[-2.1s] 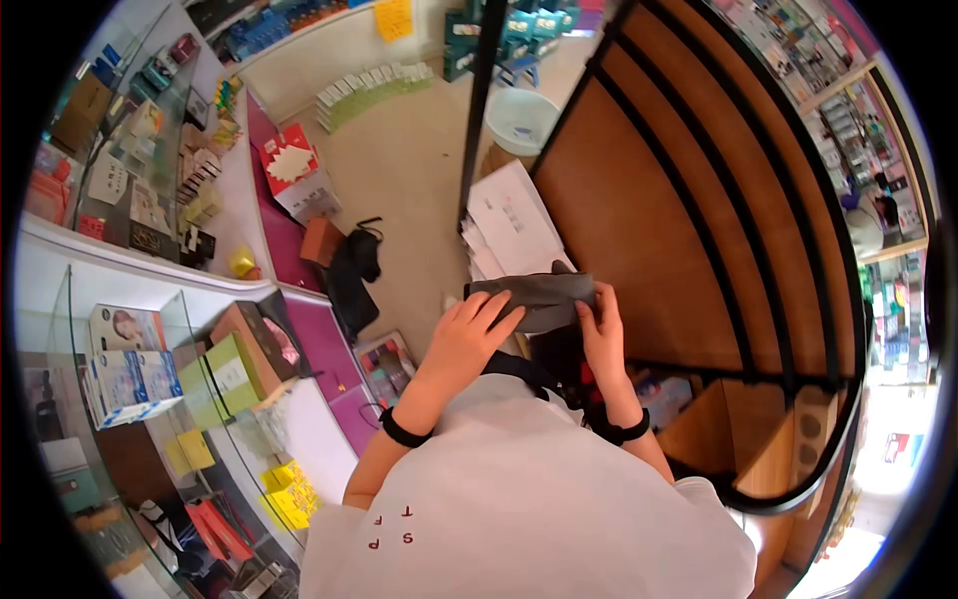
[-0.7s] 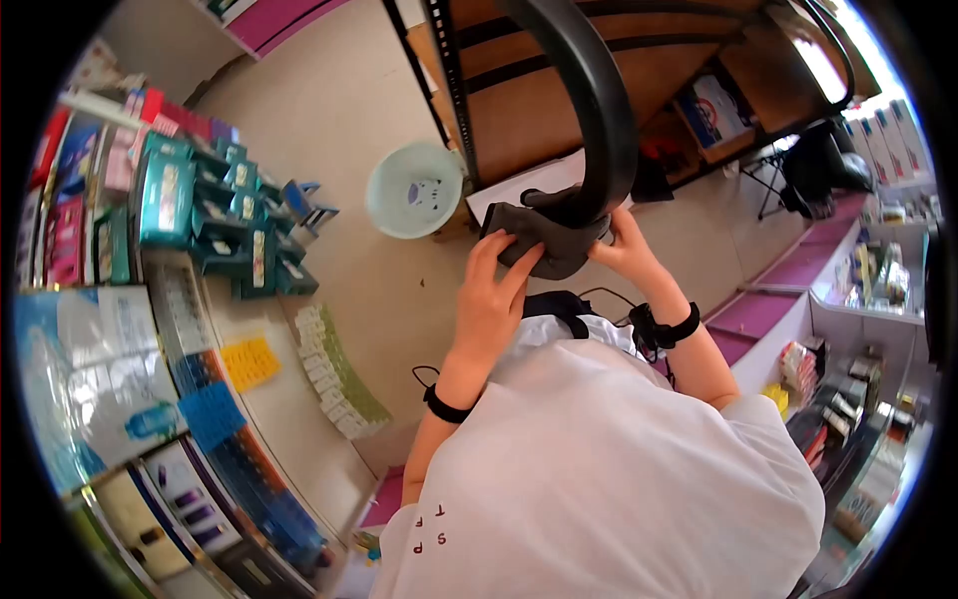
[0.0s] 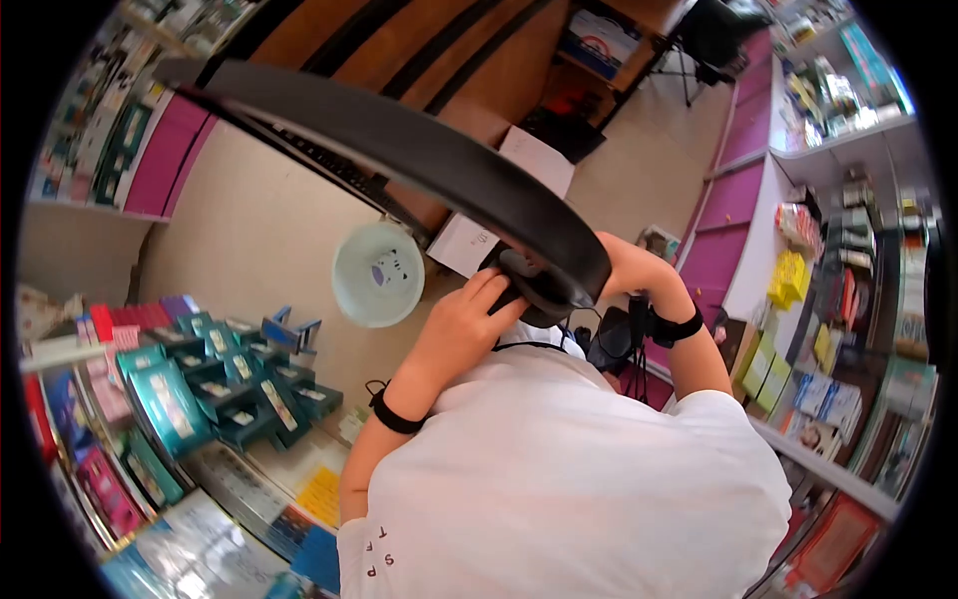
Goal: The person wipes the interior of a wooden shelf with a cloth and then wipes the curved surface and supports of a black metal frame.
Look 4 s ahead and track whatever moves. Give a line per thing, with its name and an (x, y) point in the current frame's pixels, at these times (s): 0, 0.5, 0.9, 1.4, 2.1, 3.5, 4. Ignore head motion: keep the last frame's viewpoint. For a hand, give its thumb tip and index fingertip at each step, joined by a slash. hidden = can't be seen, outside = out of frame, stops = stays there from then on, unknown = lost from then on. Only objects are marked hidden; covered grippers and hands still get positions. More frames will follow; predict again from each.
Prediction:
dark gray cloth: (536, 289) (533, 300) (513, 288) (515, 277) (454, 246) (511, 283) (541, 281)
left hand: (493, 309)/(526, 293) (491, 299)/(521, 292) (456, 285)/(487, 287) (441, 271)/(470, 269) (387, 251)/(412, 246) (434, 288)/(461, 284) (490, 286)/(498, 280)
right hand: (583, 296)/(545, 256) (565, 315)/(575, 262) (550, 308)/(596, 272) (563, 307)/(630, 271) (523, 266)/(584, 202) (551, 293)/(615, 254) (536, 284)/(601, 275)

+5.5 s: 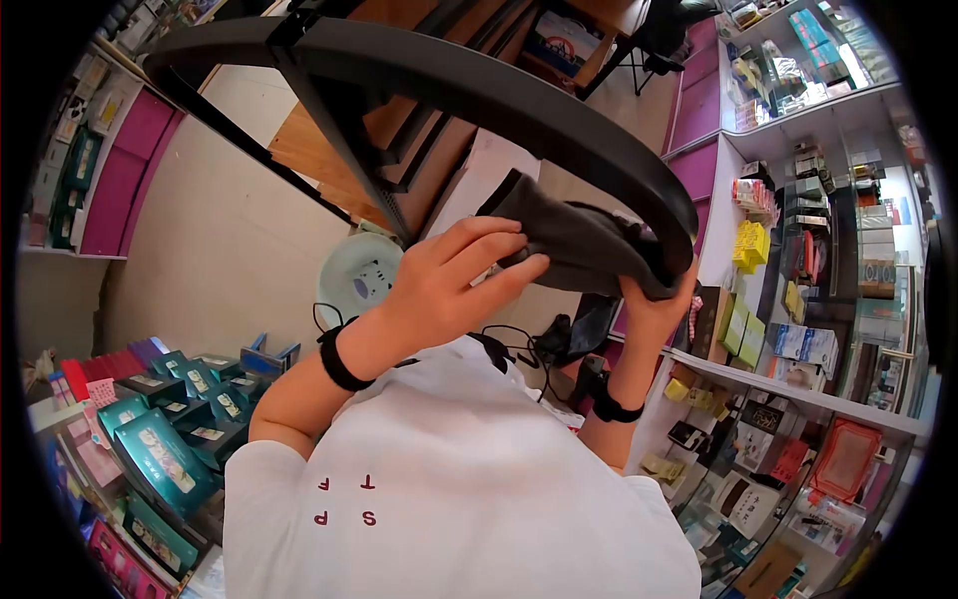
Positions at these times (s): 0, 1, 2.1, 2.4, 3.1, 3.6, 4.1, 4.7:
dark gray cloth: (581, 244) (583, 261) (431, 292) (432, 256) (384, 186) (423, 119) (396, 95) (408, 96)
left hand: (510, 266)/(537, 252) (534, 259)/(541, 248) (404, 295)/(406, 285) (423, 279)/(423, 268) (356, 255)/(365, 231) (398, 170)/(403, 136) (449, 110)/(450, 87) (405, 159)/(406, 139)
right hand: (621, 260)/(667, 236) (589, 252)/(636, 240) (460, 303)/(464, 292) (429, 272)/(436, 229) (394, 179)/(391, 142) (430, 98)/(435, 66) (442, 56)/(469, 12) (447, 67)/(453, 37)

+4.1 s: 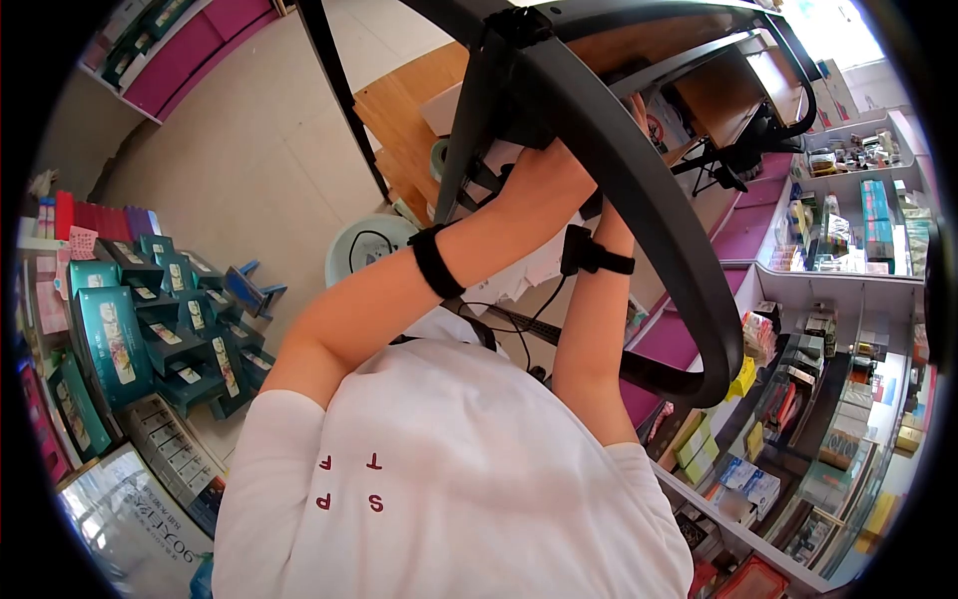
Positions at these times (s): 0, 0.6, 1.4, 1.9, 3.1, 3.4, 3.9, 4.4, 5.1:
dark gray cloth: (528, 127) (540, 135) (532, 169) (558, 149) (560, 165) (533, 183) (522, 191) (540, 165) (553, 161)
left hand: (573, 170)/(585, 151) (518, 200)/(530, 183) (497, 232)/(517, 204) (534, 201)/(547, 182) (538, 238)/(545, 233) (499, 247)/(509, 233) (472, 238)/(483, 221) (514, 204)/(524, 192) (559, 171)/(563, 160)
right hand: (588, 114)/(628, 84) (581, 122)/(599, 97) (553, 175)/(563, 141) (579, 147)/(591, 123) (579, 146)/(590, 119) (554, 169)/(562, 134) (548, 194)/(555, 151) (579, 178)/(574, 138) (579, 120)/(601, 95)

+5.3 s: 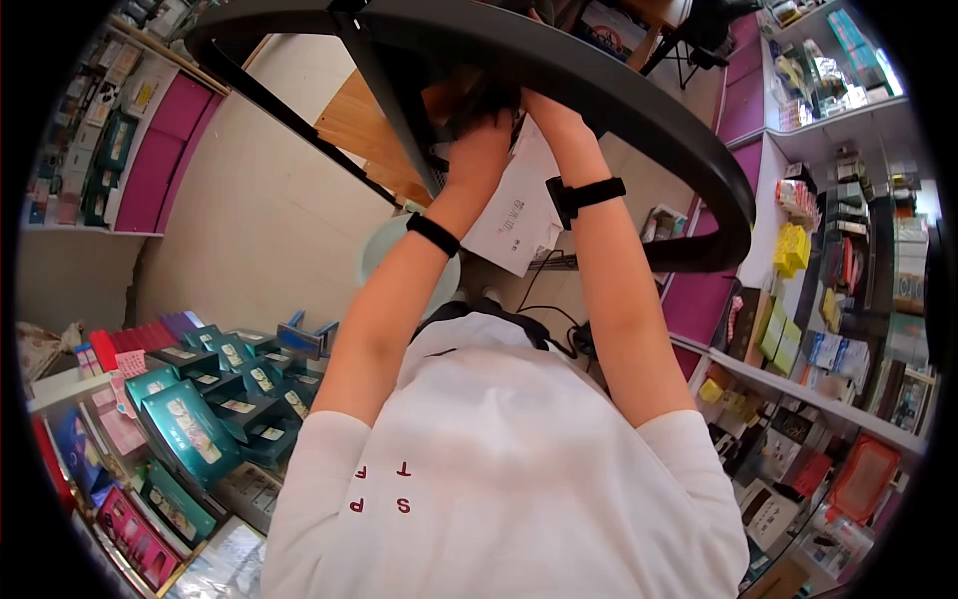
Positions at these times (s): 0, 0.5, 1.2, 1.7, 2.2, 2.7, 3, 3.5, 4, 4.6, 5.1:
dark gray cloth: (486, 102) (475, 163) (460, 133) (545, 57) (550, 39) (497, 56) (490, 83) (478, 134) (426, 199) (407, 204) (364, 229)
left hand: (503, 127)/(503, 114) (459, 190)/(466, 176) (481, 169)/(484, 159) (527, 133)/(525, 114) (520, 108)/(508, 95) (527, 121)/(520, 95) (524, 135)/(522, 113) (476, 177)/(481, 166) (409, 252)/(410, 248) (357, 262)/(371, 253) (305, 216)/(312, 213)
right hand: (521, 59)/(520, 29) (493, 188)/(493, 146) (488, 108)/(496, 92) (515, 73)/(524, 69) (526, 50)/(535, 45) (514, 53)/(527, 42) (515, 63)/(521, 56) (502, 104)/(507, 90) (463, 187)/(465, 155) (439, 212)/(450, 175) (395, 258)/(418, 242)

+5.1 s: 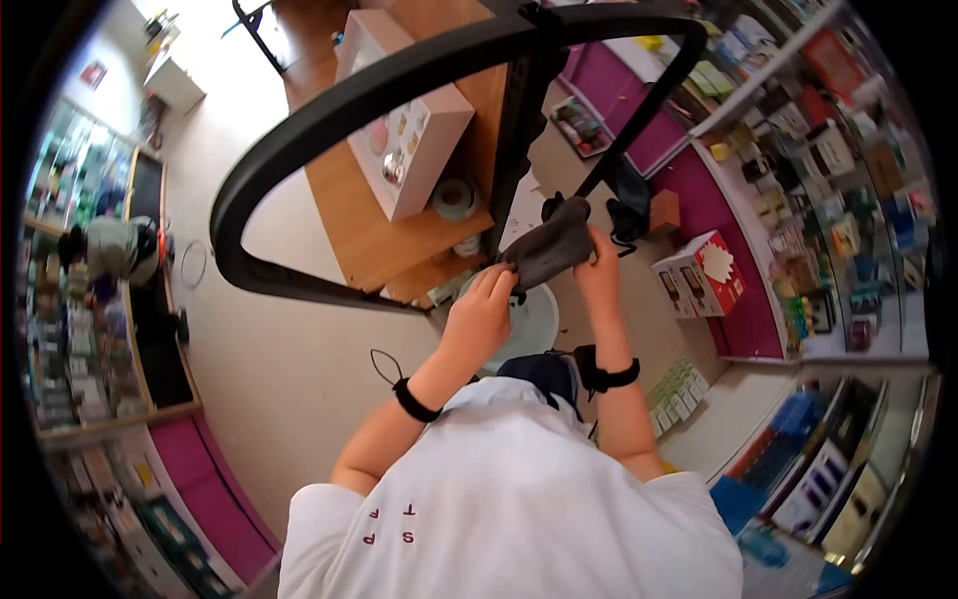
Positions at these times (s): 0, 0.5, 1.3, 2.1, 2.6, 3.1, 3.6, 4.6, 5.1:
dark gray cloth: (548, 247) (361, 169) (300, 125) (252, 252) (241, 255) (244, 191) (442, 30) (275, 180) (247, 248)
left hand: (500, 291)/(511, 275) (270, 339)/(261, 307) (228, 234)/(218, 216) (222, 261)/(213, 242) (230, 265)/(229, 210) (227, 187)/(262, 134) (404, 3)/outside (236, 158)/(300, 129) (204, 253)/(228, 196)
right hand: (575, 247)/(576, 220) (468, 116)/(469, 87) (427, 59)/(422, 43) (257, 246)/(316, 215) (217, 308)/(284, 241) (263, 188)/(316, 165) (471, 16)/(532, 28) (277, 195)/(335, 162) (258, 277)/(318, 254)

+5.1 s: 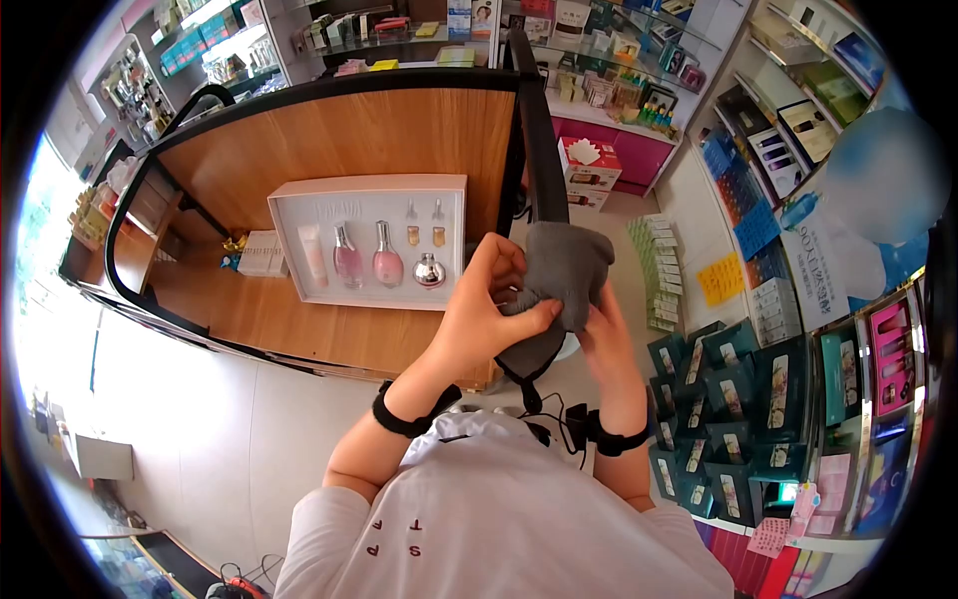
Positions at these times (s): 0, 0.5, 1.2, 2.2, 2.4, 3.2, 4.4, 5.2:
dark gray cloth: (557, 285) (545, 344) (512, 368) (541, 321) (535, 347) (503, 372) (514, 367) (538, 324)
left hand: (556, 304)/(518, 266) (527, 366)/(513, 316) (501, 379)/(499, 346) (524, 333)/(512, 296) (516, 365)/(515, 319) (497, 383)/(493, 362) (503, 384)/(499, 356) (513, 368)/(508, 328)
right hand: (578, 292)/(575, 255) (555, 369)/(556, 311) (523, 389)/(517, 339) (553, 336)/(562, 285) (544, 370)/(543, 311) (503, 393)/(497, 347) (530, 385)/(526, 338) (540, 350)/(533, 307)

